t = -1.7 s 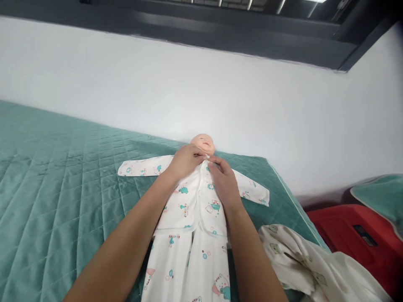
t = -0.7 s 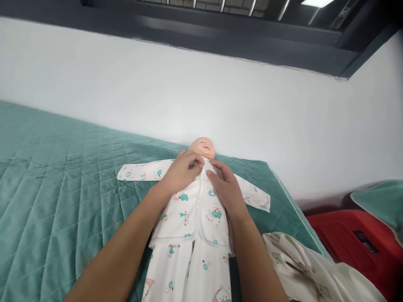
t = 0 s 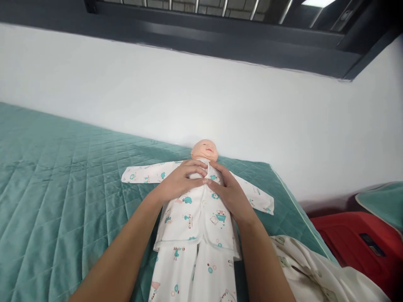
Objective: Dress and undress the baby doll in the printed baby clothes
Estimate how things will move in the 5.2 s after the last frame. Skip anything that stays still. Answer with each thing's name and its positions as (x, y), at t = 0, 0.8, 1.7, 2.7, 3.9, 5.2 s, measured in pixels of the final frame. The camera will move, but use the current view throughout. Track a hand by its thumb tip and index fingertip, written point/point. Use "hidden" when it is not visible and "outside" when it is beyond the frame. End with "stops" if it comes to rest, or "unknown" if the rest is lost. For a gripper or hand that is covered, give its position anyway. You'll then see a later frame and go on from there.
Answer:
white baby shirt with teal print: (199, 214) (199, 223) (198, 222) (169, 199) (161, 205) (159, 206)
left hand: (209, 180)/(207, 180) (205, 203)/(206, 204) (204, 207)/(204, 205) (173, 163)/(174, 168) (166, 173)/(176, 164) (167, 178)/(167, 163)
right hand: (207, 178)/(210, 162) (210, 203)/(213, 170) (204, 203)/(207, 175) (247, 179)/(234, 179) (230, 184)/(224, 175) (232, 185)/(230, 176)

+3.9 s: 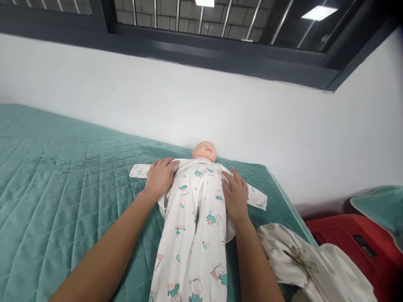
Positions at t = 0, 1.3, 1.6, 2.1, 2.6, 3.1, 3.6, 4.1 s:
baby doll: (200, 180) (201, 182) (198, 185) (201, 187) (210, 187) (201, 185) (204, 180) (206, 180)
white baby shirt with teal print: (165, 197) (155, 198) (154, 197) (153, 196) (160, 200) (140, 195) (152, 191) (237, 206)
left hand: (170, 170)/(179, 162) (171, 174)/(171, 161) (171, 173)/(170, 160) (168, 173)/(169, 161) (166, 176)/(166, 165) (162, 168)/(164, 157) (160, 167)/(164, 160) (202, 168)/(212, 168)
right hand: (226, 180)/(222, 173) (228, 182)/(227, 174) (195, 165)/(191, 161) (176, 169)/(174, 166) (190, 162)/(187, 162) (172, 165)/(171, 162) (228, 174)/(227, 167) (239, 178)/(237, 177)

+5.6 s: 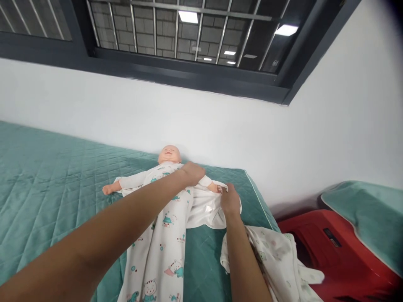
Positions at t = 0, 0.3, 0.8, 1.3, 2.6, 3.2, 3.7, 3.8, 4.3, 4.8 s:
baby doll: (166, 180) (165, 181) (166, 186) (163, 195) stops
white baby pants with teal print: (159, 247) (159, 247) (159, 247) (156, 241) (157, 274) (151, 301) (153, 271) (153, 274) (149, 287) outside
left hand: (197, 181)/(200, 178) (198, 183)/(202, 179) (175, 172)/(175, 165) (168, 180)/(167, 181) (140, 219)/(138, 218) outside/(123, 274) (120, 300)/(130, 252) outside/(128, 274) outside/(123, 291) unknown
right hand: (225, 187)/(221, 185) (225, 186)/(225, 183) (196, 182)/(195, 177) (173, 194)/(180, 178) (183, 225)/(191, 230) (162, 295)/(171, 286) (166, 284)/(170, 263) outside/(163, 281) outside unknown

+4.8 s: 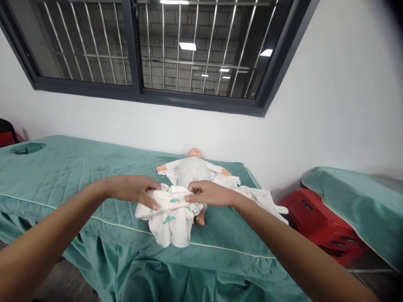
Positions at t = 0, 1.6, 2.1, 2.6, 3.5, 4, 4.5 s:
baby doll: (193, 171) (148, 154) (138, 158) stops
white baby shirt with teal print: (220, 179) (220, 179) (220, 179) (182, 168) outside hidden hidden
white baby pants with teal print: (170, 213) (160, 202) (160, 202) (156, 184) (42, 242) hidden hidden
left hand: (157, 208)/(161, 201) (139, 151)/(143, 161) (146, 167)/(146, 165) (154, 151)/(154, 149) (18, 261)/(14, 236) unknown

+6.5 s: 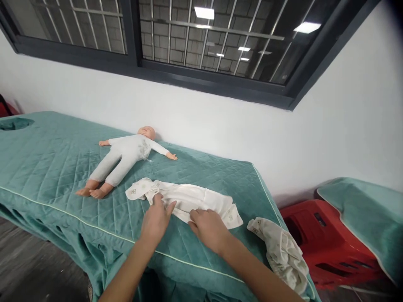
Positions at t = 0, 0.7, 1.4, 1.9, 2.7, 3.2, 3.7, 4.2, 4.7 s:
baby doll: (132, 148) (132, 148) (132, 148) (132, 148) (132, 148) (141, 138) (202, 166) (203, 173) (207, 176)
cream baby shirt with olive print: (188, 201) (161, 217) (197, 182) (209, 189) (179, 171) (179, 171) (179, 171) (180, 177) (179, 177)
left hand: (174, 203)/(164, 201) (153, 146)/(159, 148) (188, 137)/(199, 133) (167, 153)/(169, 148) (125, 143)/(120, 140) (128, 139)/(133, 146) (198, 170)/(197, 170) (174, 161)/(172, 161) (166, 156)/(166, 158)
right hand: (190, 221)/(191, 222) (180, 171)/(159, 156) (220, 143)/(216, 143) (257, 170)/(250, 170) (159, 138)/(163, 136) unknown

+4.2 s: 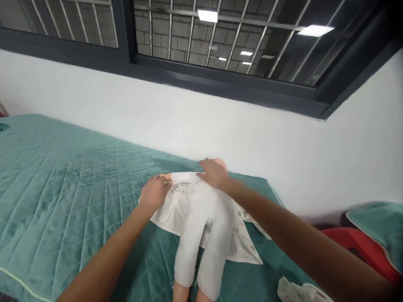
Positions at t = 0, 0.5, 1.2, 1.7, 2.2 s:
baby doll: (209, 200) (216, 207) (219, 215) (219, 205) hidden
cream baby shirt with olive print: (178, 210) (177, 209) (182, 217) (182, 213) (179, 208)
left hand: (171, 184)/(169, 182) (161, 176)/(162, 178) (186, 187)/(185, 190) (190, 182)/(183, 182) (197, 166)/(195, 170)
right hand: (198, 173)/(199, 166) (183, 179)/(181, 172) (191, 186)/(189, 176) (242, 197)/(245, 195) unknown

